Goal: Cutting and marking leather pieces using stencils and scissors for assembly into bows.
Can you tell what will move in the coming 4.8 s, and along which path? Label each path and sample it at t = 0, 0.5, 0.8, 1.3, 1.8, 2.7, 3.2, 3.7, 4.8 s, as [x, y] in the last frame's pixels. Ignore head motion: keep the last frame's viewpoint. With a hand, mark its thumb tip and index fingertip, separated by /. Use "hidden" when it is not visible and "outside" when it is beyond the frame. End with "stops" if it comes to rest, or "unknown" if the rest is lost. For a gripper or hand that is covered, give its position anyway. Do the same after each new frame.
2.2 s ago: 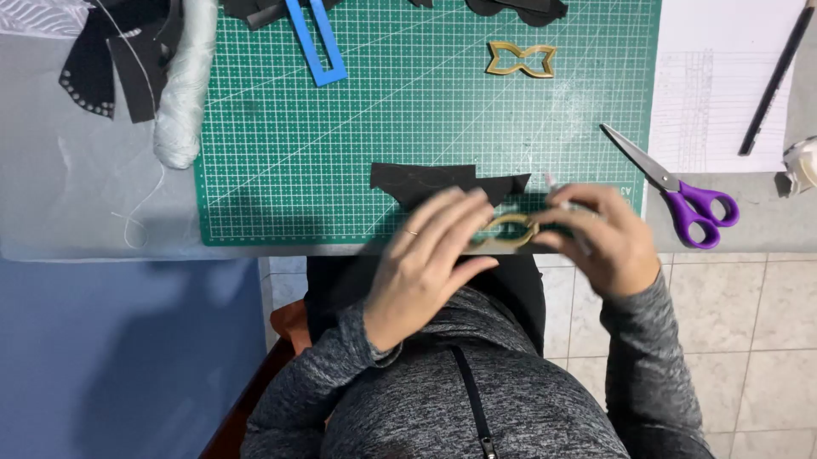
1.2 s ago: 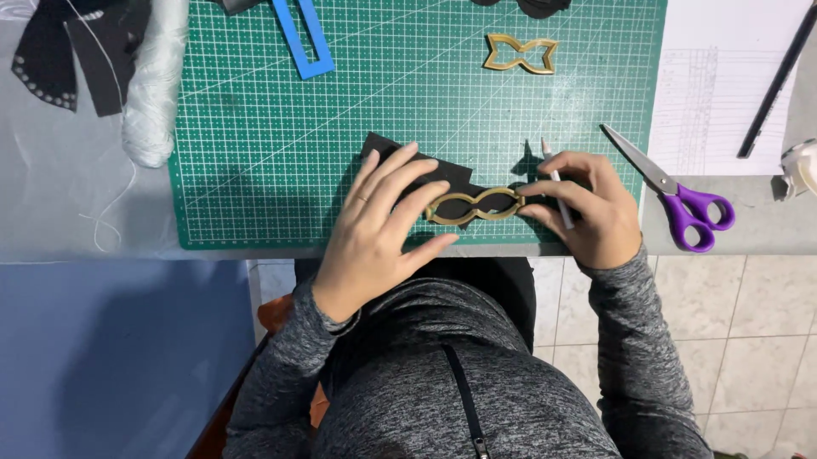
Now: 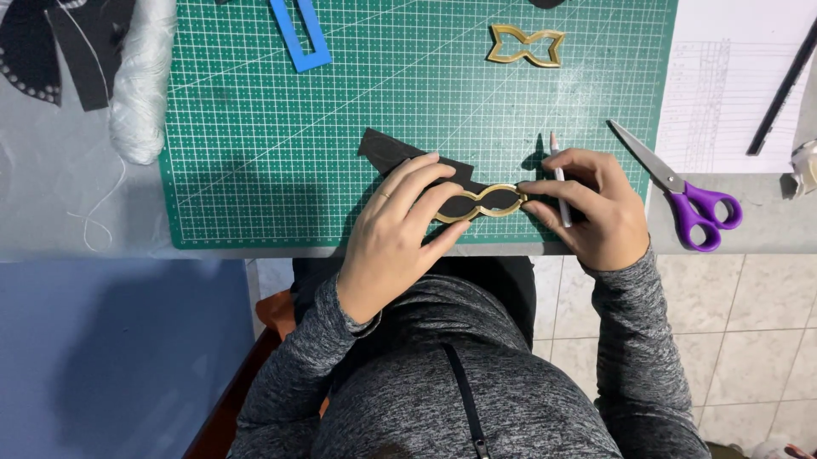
gold double-oval stencil: [479, 203] [479, 203] [479, 202] [483, 203] [646, 96] [627, 85] stops
blue rectangular stencil: [300, 31] [300, 31] [300, 31] [300, 31] [300, 31] [300, 31] outside [289, 3] [488, 191]
short white pencil: [560, 180] [561, 178] [561, 177] [567, 180] [735, 131] [740, 121] [718, 156] [698, 208] [578, 173]
left hand: [464, 219]/[458, 189] [465, 222]/[458, 192] [463, 220]/[459, 190] [472, 231]/[455, 172] [359, 172]/[344, 131] [382, 184]/[380, 142] [371, 16]/outside [272, 31]/[264, 37] [477, 208]/[465, 155]
right hand: [524, 204]/[528, 186] [527, 202]/[529, 185] [526, 202]/[530, 184] [531, 205]/[538, 185] [692, 124]/[709, 112] [734, 121]/[741, 101] [710, 130]/[715, 122] [683, 164]/[683, 133] [519, 198]/[540, 175]

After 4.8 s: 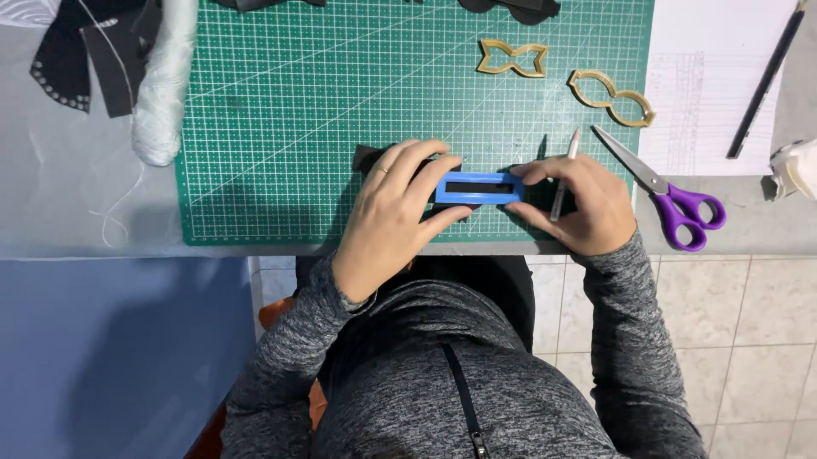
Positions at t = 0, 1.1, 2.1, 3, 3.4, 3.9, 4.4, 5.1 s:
black leather piece: [453, 167] [440, 161] [439, 162] [429, 160] stops
blue rectangular stencil: [480, 189] [473, 178] [474, 181] [474, 179] [474, 179] [472, 176] [474, 179] [466, 177]
short white pencil: [566, 175] [558, 169] [559, 168] [561, 168] [561, 169] [583, 183] [548, 190] [564, 186]
left hand: [471, 208]/[458, 158] [468, 189]/[465, 165] [471, 197]/[467, 165] [471, 197]/[463, 159] [471, 193]/[465, 163] [471, 193]/[462, 171] stops
right hand: [511, 200]/[530, 177] [504, 198]/[521, 170] [503, 197]/[521, 170] [505, 195]/[524, 168] [504, 195]/[522, 168] [638, 197]/[575, 200] [531, 186]/[558, 184] [560, 177]/[584, 171]

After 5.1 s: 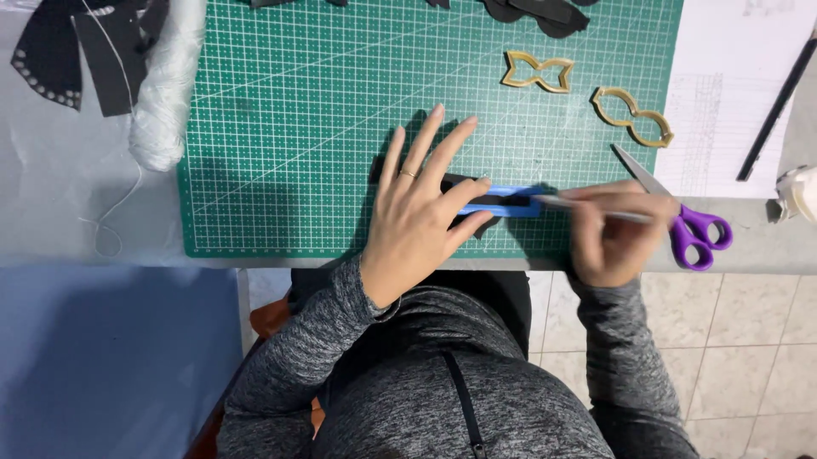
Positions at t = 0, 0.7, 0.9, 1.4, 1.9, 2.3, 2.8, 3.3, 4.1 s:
short white pencil: [590, 208] [584, 168] [586, 168] [586, 168] [587, 169] [585, 170] [589, 215] [562, 225] [522, 211]
right hand: [585, 197]/[613, 194] [523, 218]/[543, 183] [522, 219]/[544, 188] [524, 220]/[541, 188] [524, 220]/[541, 190] [520, 222]/[537, 189] [605, 211]/[581, 216] [548, 218]/[577, 224] [508, 213]/[524, 215]

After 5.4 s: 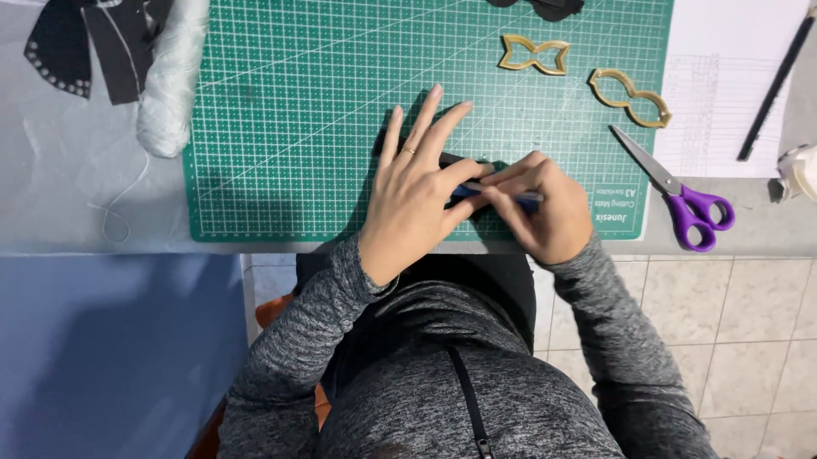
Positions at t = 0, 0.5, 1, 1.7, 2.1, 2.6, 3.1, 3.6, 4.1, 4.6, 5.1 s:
black leather piece: [449, 161] [449, 161] [449, 161] [449, 161] [449, 161] [449, 182] [465, 198] [520, 171] [495, 187] [480, 190] [489, 183]
blue rectangular stencil: [470, 190] [469, 190] [490, 187] [494, 190] [522, 144] [521, 134] stops
short white pencil: [500, 196] [503, 196] [537, 196] [576, 198] [602, 169] stops
purple-handled scissors: [675, 189] [675, 189] [675, 189] [675, 189] [675, 189] [672, 192] [728, 248] [610, 179] [625, 167] [499, 275] [502, 254]
left hand: [478, 199]/[478, 176] [479, 200]/[479, 175] [486, 198]/[483, 175] [485, 201]/[478, 176] [512, 148]/[503, 120] [412, 177]/[426, 127] [458, 185]/[450, 185] [490, 183]/[506, 173] [471, 221]/[473, 219] [469, 214]/[464, 217] [480, 233]/[467, 231]
right hand: [487, 194]/[514, 192] [484, 194]/[515, 191] [514, 193]/[550, 191] [545, 193]/[570, 191] [666, 194]/[683, 180] [717, 234]/[725, 187] [681, 265]/[711, 242] [513, 211]/[542, 216] [547, 201]/[563, 200] [475, 359]/[474, 306] [459, 337]/[475, 295]

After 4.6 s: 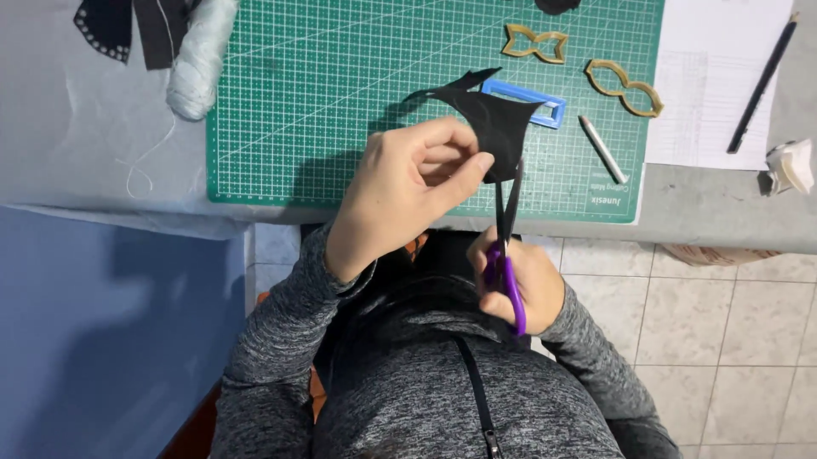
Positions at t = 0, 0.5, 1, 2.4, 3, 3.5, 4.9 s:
black leather piece: [495, 122] [507, 109] [508, 109] [507, 115] [506, 113] [508, 110] [513, 104]
purple-handled scissors: [504, 242] [506, 216] [507, 218] [511, 213] [511, 214] [515, 214] [519, 218]
left hand: [482, 157]/[477, 165] [492, 173]/[481, 170] [494, 175]/[483, 169] [502, 170]/[490, 177] [500, 173]/[487, 180] [505, 166]/[494, 144] [504, 180]/[471, 82]
right hand: [481, 316]/[479, 275] [468, 288]/[481, 260] [469, 286]/[484, 260] [475, 285]/[479, 263] [476, 285]/[485, 268] [476, 287]/[489, 272] [484, 292]/[504, 275]

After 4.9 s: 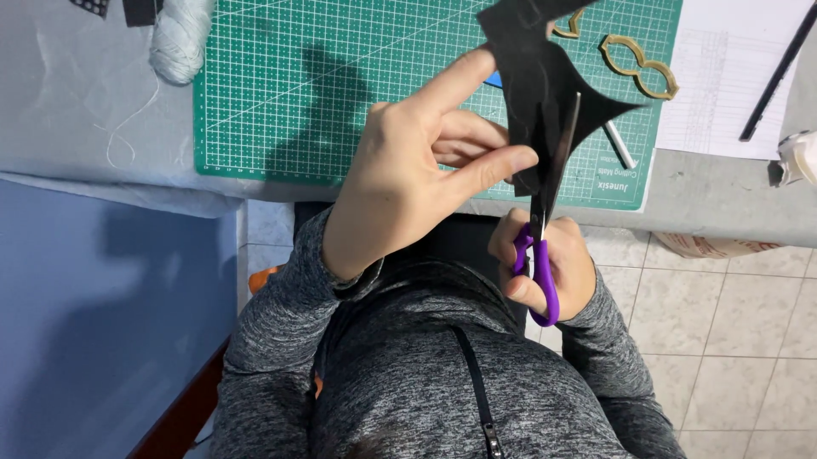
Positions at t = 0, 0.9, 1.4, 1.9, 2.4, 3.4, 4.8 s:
black leather piece: [546, 84] [554, 89] [560, 98] [558, 99] [561, 102] stops
left hand: [529, 169]/[499, 58] [522, 180]/[523, 47] [522, 180]/[519, 51] [521, 182]/[521, 45] [522, 182]/[534, 49] [525, 167]/[529, 51] [536, 156]/[528, 137]
right hand: [497, 288]/[515, 270] [508, 300]/[533, 276] [517, 293]/[534, 265] [520, 298]/[544, 270] [528, 298]/[544, 263] [500, 290]/[518, 264] [483, 288]/[503, 267]

